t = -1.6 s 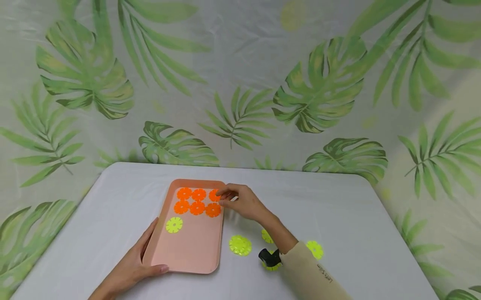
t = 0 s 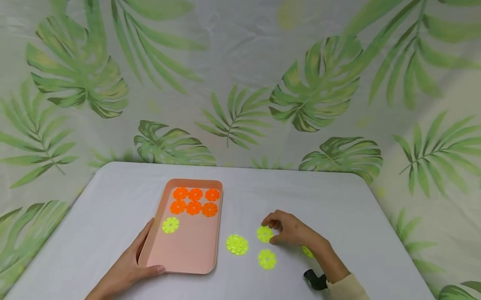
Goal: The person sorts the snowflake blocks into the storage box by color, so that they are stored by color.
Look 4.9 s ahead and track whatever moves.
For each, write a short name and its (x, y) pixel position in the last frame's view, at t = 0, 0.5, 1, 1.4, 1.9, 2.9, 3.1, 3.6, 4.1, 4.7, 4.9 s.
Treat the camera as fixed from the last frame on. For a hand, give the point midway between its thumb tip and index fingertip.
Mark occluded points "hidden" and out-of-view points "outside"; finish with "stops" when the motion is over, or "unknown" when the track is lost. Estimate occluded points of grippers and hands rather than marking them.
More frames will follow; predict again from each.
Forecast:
yellow snowflake block: (265, 234) (263, 234) (256, 231) (242, 216) (226, 210) (196, 210) (194, 212) (191, 219) (189, 222) stops
right hand: (269, 233) (269, 234) (259, 226) (245, 212) (230, 206) (204, 207) (201, 208) (197, 215) (197, 217) (205, 208) (211, 207)

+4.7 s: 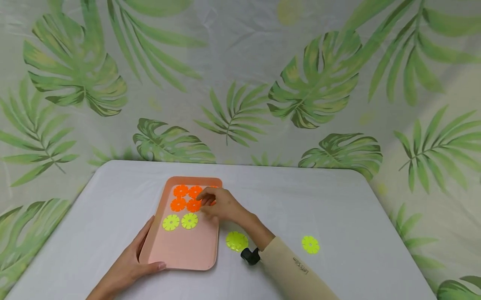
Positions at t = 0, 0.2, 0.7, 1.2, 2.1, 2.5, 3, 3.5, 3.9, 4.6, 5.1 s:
yellow snowflake block: (234, 240) (234, 240) (234, 240) (234, 240) (235, 240) (237, 237) (230, 224) (216, 215) (210, 215) (208, 221) (208, 225)
right hand: (204, 205) (210, 205) (227, 208) (236, 220) (235, 239) (239, 233) (234, 220) (222, 210) (215, 209) (211, 215) (210, 212)

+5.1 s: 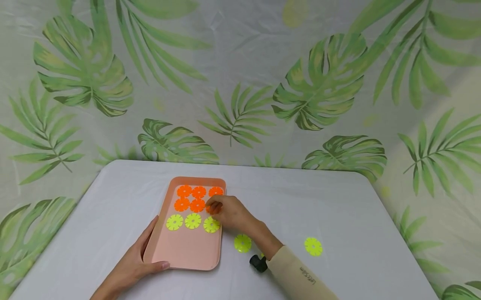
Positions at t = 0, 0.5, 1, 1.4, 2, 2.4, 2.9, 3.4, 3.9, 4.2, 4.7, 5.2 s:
yellow snowflake block: (243, 243) (243, 243) (243, 243) (243, 243) (243, 242) (247, 239) (233, 221) (213, 219) (194, 228) (184, 236) (176, 244) (171, 242)
right hand: (214, 212) (224, 208) (235, 220) (239, 233) (242, 244) (244, 238) (235, 218) (218, 215) (201, 221) (192, 229) (183, 236) (176, 231)

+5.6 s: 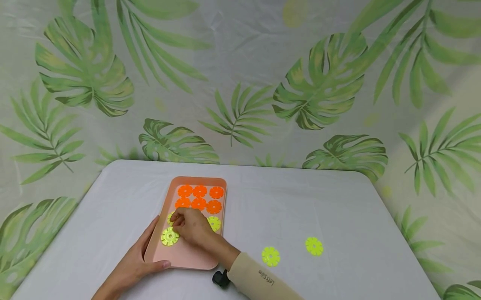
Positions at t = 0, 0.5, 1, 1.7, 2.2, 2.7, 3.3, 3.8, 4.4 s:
yellow snowflake block: (271, 256) (271, 256) (271, 256) (271, 256) (271, 256) (271, 256) (271, 256) (268, 242) (243, 222)
right hand: (177, 226) (186, 221) (213, 208) (241, 219) (261, 233) (267, 248) (273, 253) (268, 238) (248, 218)

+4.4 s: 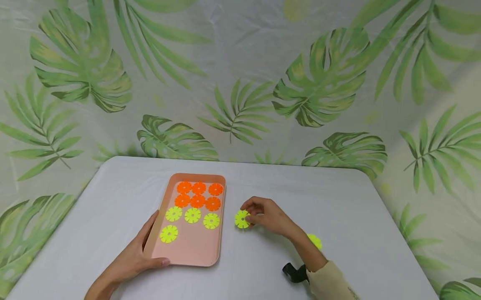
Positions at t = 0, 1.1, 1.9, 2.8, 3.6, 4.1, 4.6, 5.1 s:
yellow snowflake block: (243, 219) (201, 215) (189, 230) stops
right hand: (247, 215) (206, 212) (194, 225) (197, 217) (238, 208) (262, 213) (285, 226) (303, 232)

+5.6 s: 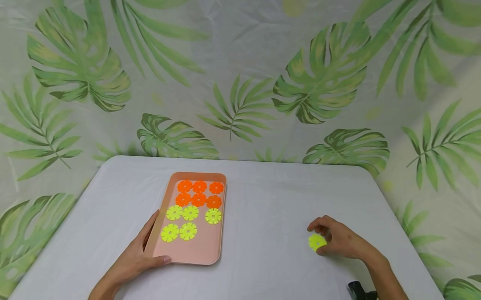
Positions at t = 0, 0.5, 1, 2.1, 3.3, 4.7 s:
yellow snowflake block: (317, 242) (318, 237) (294, 227) (244, 214) (209, 221) (208, 230)
right hand: (313, 240) (319, 237) (294, 224) (247, 210) (212, 217) (210, 216)

